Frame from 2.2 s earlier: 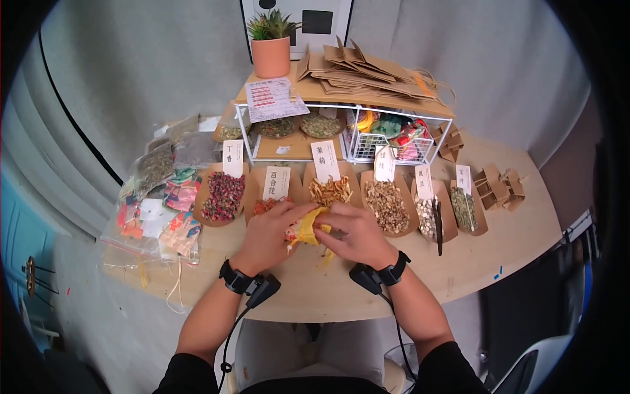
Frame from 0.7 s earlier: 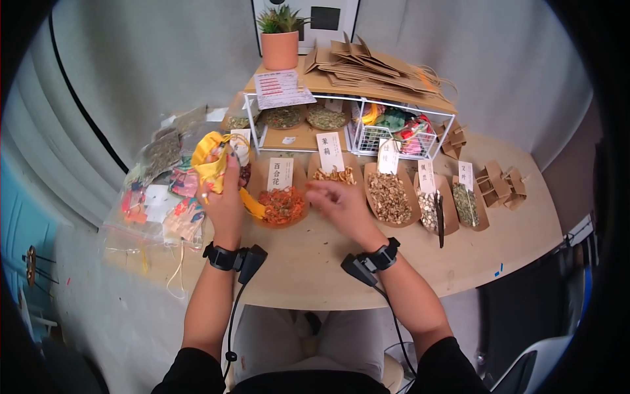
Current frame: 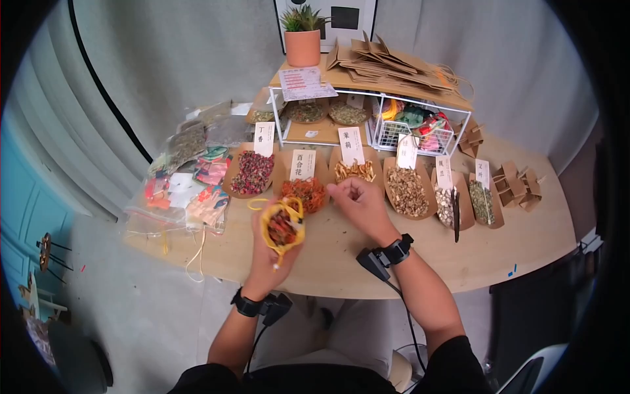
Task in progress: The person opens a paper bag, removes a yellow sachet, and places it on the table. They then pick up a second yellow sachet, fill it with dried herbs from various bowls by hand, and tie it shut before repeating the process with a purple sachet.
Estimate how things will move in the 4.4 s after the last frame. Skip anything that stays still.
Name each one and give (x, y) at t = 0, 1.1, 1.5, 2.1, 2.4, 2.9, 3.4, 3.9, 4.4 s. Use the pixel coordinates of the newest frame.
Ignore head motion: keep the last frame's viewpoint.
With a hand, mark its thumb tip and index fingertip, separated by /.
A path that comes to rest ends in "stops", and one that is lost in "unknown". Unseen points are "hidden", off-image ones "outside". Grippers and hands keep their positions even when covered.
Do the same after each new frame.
yellow floral drawstring sachet: (282, 227) (299, 241) (299, 239) (296, 235) (295, 236) (298, 240) (292, 238) (299, 237) (299, 244)
left hand: (302, 240)/(278, 206) (308, 252)/(295, 216) (311, 248)/(291, 215) (311, 246)/(284, 215) (310, 248)/(282, 215) (306, 249)/(293, 212) (301, 245)/(282, 212) (303, 253)/(295, 216) (300, 240)/(298, 227)
right hand: (330, 189)/(335, 197) (319, 240)/(315, 234) (319, 229)/(317, 225) (341, 193)/(337, 187) (323, 198)/(323, 188) (314, 244)/(311, 235) (315, 230)/(311, 222) (312, 234)/(307, 224) (308, 232)/(300, 221)

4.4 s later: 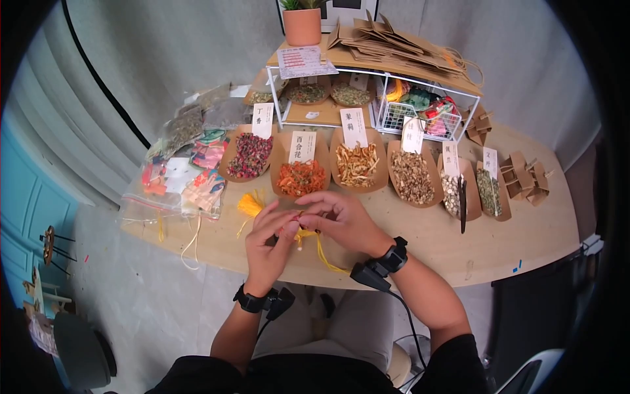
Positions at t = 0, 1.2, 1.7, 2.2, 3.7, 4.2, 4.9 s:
yellow floral drawstring sachet: (295, 230) (291, 228) (291, 234) (291, 226) (285, 232) (272, 236) (273, 239)
left hand: (296, 227)/(295, 213) (256, 172)/(237, 142) (302, 246)/(295, 208) (296, 243)/(287, 217) (298, 241)/(278, 202) (295, 242)/(270, 203) (298, 248)/(276, 208)
right hand: (305, 218)/(297, 207) (309, 214)/(301, 211) (303, 225)/(295, 219) (311, 228)/(305, 218) (327, 177)/(325, 167) (321, 200)/(321, 198) (318, 225)/(322, 222)

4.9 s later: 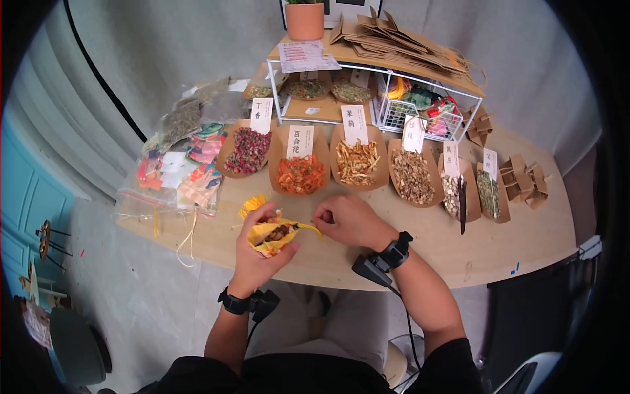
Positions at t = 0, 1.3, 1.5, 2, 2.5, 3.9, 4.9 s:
left hand: (296, 246)/(274, 205) (298, 246)/(260, 194) (298, 251)/(268, 197) (295, 250)/(255, 194) (291, 247)/(251, 195) (296, 244)/(259, 195) (303, 247)/(259, 193)
right hand: (317, 223)/(321, 220) (284, 237)/(288, 226) (295, 238)/(301, 235) (292, 230)/(289, 221) (287, 228)/(283, 218) (312, 172)/(315, 163) (328, 179)/(322, 178)

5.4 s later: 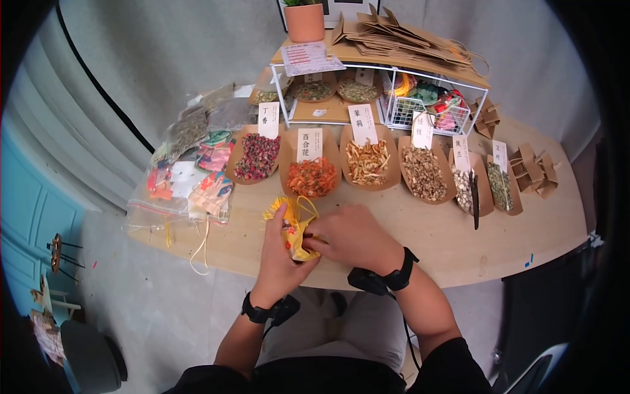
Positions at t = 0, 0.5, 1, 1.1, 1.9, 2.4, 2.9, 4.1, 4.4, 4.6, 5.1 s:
yellow floral drawstring sachet: (298, 239) (285, 233) (276, 228) (277, 228) (390, 228) (368, 234) (364, 246) (385, 228) (382, 228) (382, 227) (366, 225)
handful of mixed dried herbs: hidden hidden hidden hidden hidden hidden (329, 230) (311, 224) (282, 198) (283, 158) (312, 163)
left hand: (314, 251)/(281, 204) (314, 243)/(264, 197) (291, 237)/(238, 202) (286, 236)/(235, 203) (348, 229)/(336, 203) (338, 213)/(358, 202) (317, 206)/(332, 195) (303, 200)/(311, 183) (271, 174)/(274, 155) (274, 135)/(283, 115) (304, 142)/(320, 131)
right hand: (307, 244)/(311, 237) (300, 234)/(295, 222) (254, 147)/(256, 132) (251, 146)/(254, 136) (414, 226)/(404, 216) (378, 224)/(396, 207) (362, 264)/(386, 231) (382, 232)/(389, 221) (381, 233)/(386, 227) (382, 233)/(386, 226) (365, 229)/(374, 221)

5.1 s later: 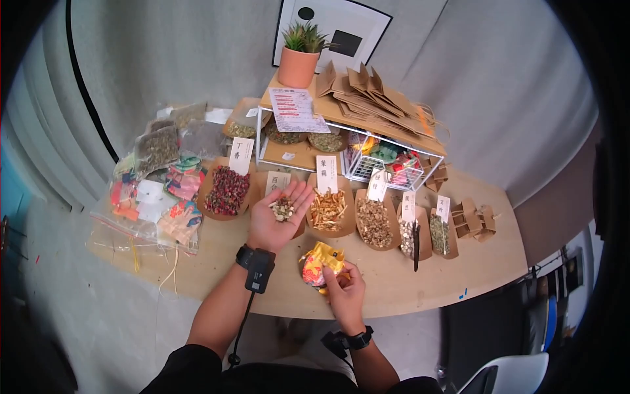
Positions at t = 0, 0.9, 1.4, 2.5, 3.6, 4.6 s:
handful of mixed dried herbs: (282, 209) (282, 211) (292, 216) (291, 220) (296, 222) (296, 224)
left hand: (278, 189)/(294, 181) (278, 193)/(301, 183) (287, 197)/(308, 189) (293, 200)/(313, 195) (295, 203)/(314, 197) (300, 204)/(321, 202)
right hand: (326, 271)/(332, 264) (294, 222)/(293, 214) (315, 212)/(314, 207) (309, 231)/(305, 222) (363, 193)/(359, 191) (301, 235)/(298, 225)

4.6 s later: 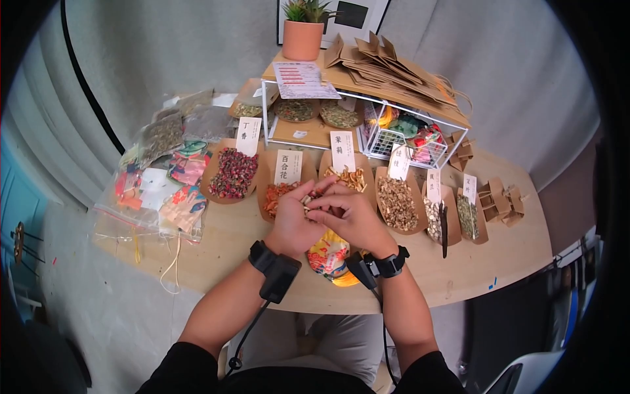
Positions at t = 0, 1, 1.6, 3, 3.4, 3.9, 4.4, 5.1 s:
left hand: (311, 181)/(336, 178) (311, 181)/(326, 182) (313, 181)/(337, 181) (303, 179)/(329, 172) (304, 179)/(327, 172) (294, 175)/(319, 165) (297, 176)/(321, 167) (303, 180)/(327, 173)
right hand: (313, 215)/(310, 204) (324, 200)/(322, 189) (323, 202)/(321, 196) (320, 206)/(317, 203) (349, 176)/(343, 187) (323, 204)/(321, 201) (345, 182)/(339, 194) (314, 215)/(309, 209)

